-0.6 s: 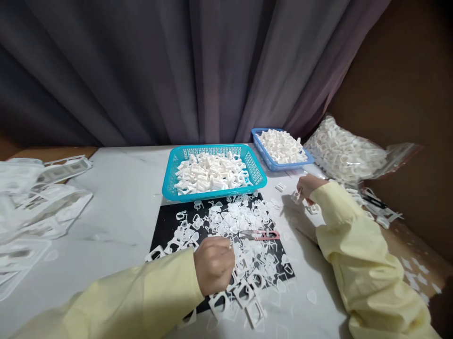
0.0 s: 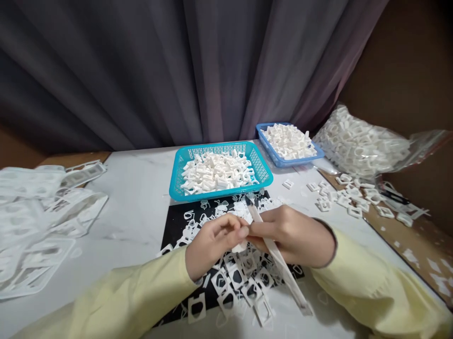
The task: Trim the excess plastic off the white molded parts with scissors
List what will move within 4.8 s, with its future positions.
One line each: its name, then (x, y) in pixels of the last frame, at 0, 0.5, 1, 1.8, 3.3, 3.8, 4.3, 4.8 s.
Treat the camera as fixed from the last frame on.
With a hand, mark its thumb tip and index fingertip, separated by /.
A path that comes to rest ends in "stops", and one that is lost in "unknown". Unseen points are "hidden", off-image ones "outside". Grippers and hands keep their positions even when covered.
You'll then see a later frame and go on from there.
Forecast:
craft knife with white wrapped handle: (277, 256) (312, 245) (317, 222) (298, 228) (319, 198) (259, 238) (187, 285) (231, 321)
white molded plastic part: (240, 237) (231, 230) (225, 232) (228, 236) (298, 187) (297, 183) stops
white molded plastic part: hidden hidden hidden hidden hidden hidden (150, 272) (185, 284)
left hand: (248, 227)/(240, 240) (233, 216)/(236, 230) (225, 216)/(226, 239) (225, 213)/(230, 233) (223, 216)/(228, 226) unknown
right hand: (250, 239)/(253, 247) (262, 216)/(242, 210) (262, 216)/(256, 210) (245, 233)/(269, 243) (288, 194)/(289, 196) unknown

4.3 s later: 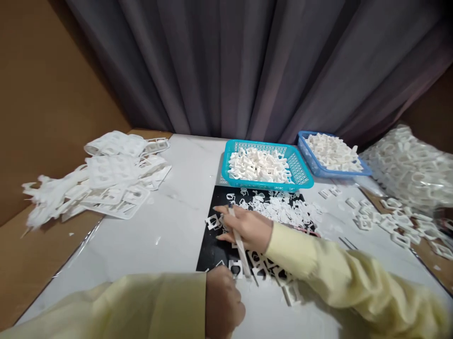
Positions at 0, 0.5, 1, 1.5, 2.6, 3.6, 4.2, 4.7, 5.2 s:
craft knife with white wrapped handle: (239, 241) (295, 263) (316, 261) (306, 236) (337, 243) (323, 271) (336, 236) (336, 249) (341, 248)
white molded plastic part: (213, 222) (253, 232) (294, 233) (293, 232) (284, 231) stops
right hand: (219, 238)/(219, 228) (261, 231)/(277, 241) (294, 239)/(311, 240) (290, 227)/(309, 225) (299, 236)/(307, 243) (297, 229)/(292, 236) (297, 232)/(306, 238) (297, 236)/(301, 243) (322, 225)/(312, 214)

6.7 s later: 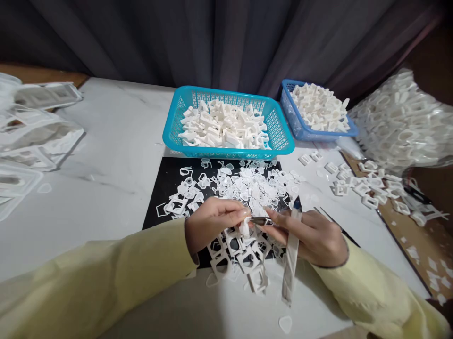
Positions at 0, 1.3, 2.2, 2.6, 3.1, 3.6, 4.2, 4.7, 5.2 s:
craft knife with white wrapped handle: (292, 250) (288, 249) (291, 249) (291, 249) (302, 236) (304, 258) (296, 226) (281, 248) (306, 218)
small pink-handled snips: (268, 221) (266, 221) (267, 220) (267, 221) (281, 205) (273, 222) (281, 200) (264, 228) (295, 202)
white molded plastic part: (245, 226) (244, 226) (244, 226) (245, 225) (249, 232) (248, 227) (246, 222) (243, 231) (245, 211)
left hand: (249, 212)/(247, 230) (248, 211)/(245, 229) (247, 212)/(247, 227) (248, 211)/(248, 227) (252, 221)/(253, 238) (250, 217)/(248, 235) (246, 211)/(243, 228) (251, 221)/(247, 231) (252, 215)/(245, 212)
right hand: (267, 227)/(270, 212) (266, 227)/(267, 209) (267, 225)/(267, 209) (270, 226)/(270, 212) (281, 209)/(283, 198) (278, 230)/(272, 217) (274, 208)/(278, 197) (257, 240)/(249, 224) (283, 197)/(284, 197)

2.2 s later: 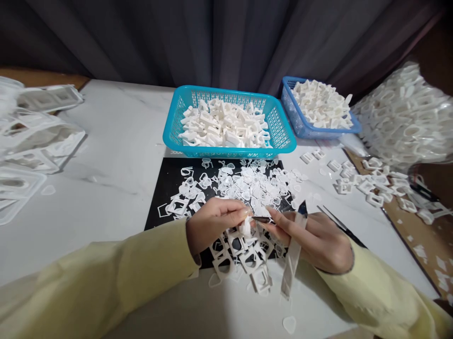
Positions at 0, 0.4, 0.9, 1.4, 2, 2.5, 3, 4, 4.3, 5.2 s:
craft knife with white wrapped handle: (294, 250) (294, 249) (306, 236) (308, 259) (300, 225) (284, 249) (309, 218) (298, 216) (309, 210) (321, 256)
small pink-handled snips: (269, 220) (270, 221) (284, 204) (276, 222) (283, 200) (267, 229) (298, 201) (281, 196) (288, 188) (277, 213)
white molded plastic part: (246, 226) (247, 225) (251, 233) (249, 227) (248, 222) (245, 231) (247, 211) (239, 219) (240, 209) (241, 207)
left hand: (249, 212)/(249, 227) (250, 211)/(250, 227) (254, 221)/(255, 238) (252, 217)/(250, 235) (248, 210)/(245, 228) (253, 221)/(249, 231) (254, 215)/(247, 212) (251, 208)/(241, 216) (253, 219)/(238, 205) (244, 201)/(229, 211)
right hand: (270, 225)/(269, 209) (272, 226)/(273, 212) (283, 208)/(286, 198) (280, 230)/(274, 217) (276, 208)/(281, 196) (259, 241)/(251, 225) (286, 196)/(286, 196) (284, 203)/(278, 195) (292, 197)/(290, 190) (277, 224)/(284, 216)

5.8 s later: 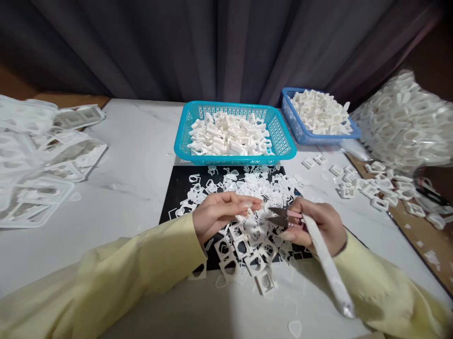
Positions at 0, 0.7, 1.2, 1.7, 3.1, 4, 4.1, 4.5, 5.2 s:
craft knife with white wrapped handle: (324, 256) (351, 232) (339, 233) (324, 253) (296, 248) (297, 249) (298, 249) (297, 247) (298, 252)
small pink-handled snips: (287, 218) (297, 209) (286, 204) (276, 214) (262, 215) stops
white molded plastic part: (246, 209) (250, 213) (253, 212) (250, 202) (246, 200) (247, 200) (247, 200) (248, 201) (250, 203)
left hand: (249, 206)/(239, 213) (253, 205)/(249, 213) (255, 213)/(253, 216) (249, 199)/(252, 203) (248, 198)/(248, 204) (250, 200)/(250, 205) (250, 200)/(250, 205) (250, 201)/(249, 207) (252, 205)/(252, 210)
right hand: (278, 231)/(298, 228) (301, 219)/(286, 221) (286, 214)/(273, 203) (272, 222)/(279, 223) (255, 220)/(262, 225) (256, 221)/(264, 226) stops

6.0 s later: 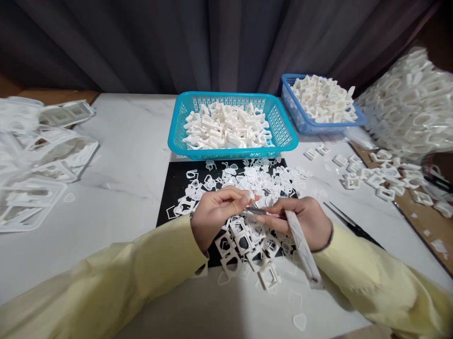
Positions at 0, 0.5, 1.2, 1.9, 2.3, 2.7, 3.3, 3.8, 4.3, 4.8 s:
craft knife with white wrapped handle: (302, 247) (306, 241) (314, 237) (291, 218) (283, 222) (290, 223) (303, 230) (311, 232) (348, 202) (329, 227)
small pink-handled snips: (263, 212) (266, 210) (274, 204) (272, 195) (271, 196) (273, 204) (293, 208) (294, 205) (286, 200) hidden
white molded plastic part: (250, 198) (248, 197) (236, 165) hidden hidden hidden hidden hidden hidden hidden
white molded plastic part: hidden hidden (225, 204) (225, 204) (226, 204) (246, 200) (275, 207) (270, 205) (263, 204) (261, 206)
left hand: (252, 200)/(253, 205) (251, 196)/(251, 206) (244, 167)/(238, 175) (216, 189)/(220, 196) (225, 212)/(233, 202) (244, 212)/(256, 198) (274, 198)/(273, 204) (272, 194)/(265, 210) (266, 197)/(270, 207) (264, 196)/(265, 208)
right hand: (257, 219)/(269, 224) (262, 215)/(274, 222) (267, 211)/(277, 214) (268, 200)/(267, 190) (268, 200)/(267, 191) (268, 210)/(267, 196) (276, 220)/(277, 202) (285, 219)/(278, 189) (294, 193)/(292, 193) (281, 211)/(289, 224)

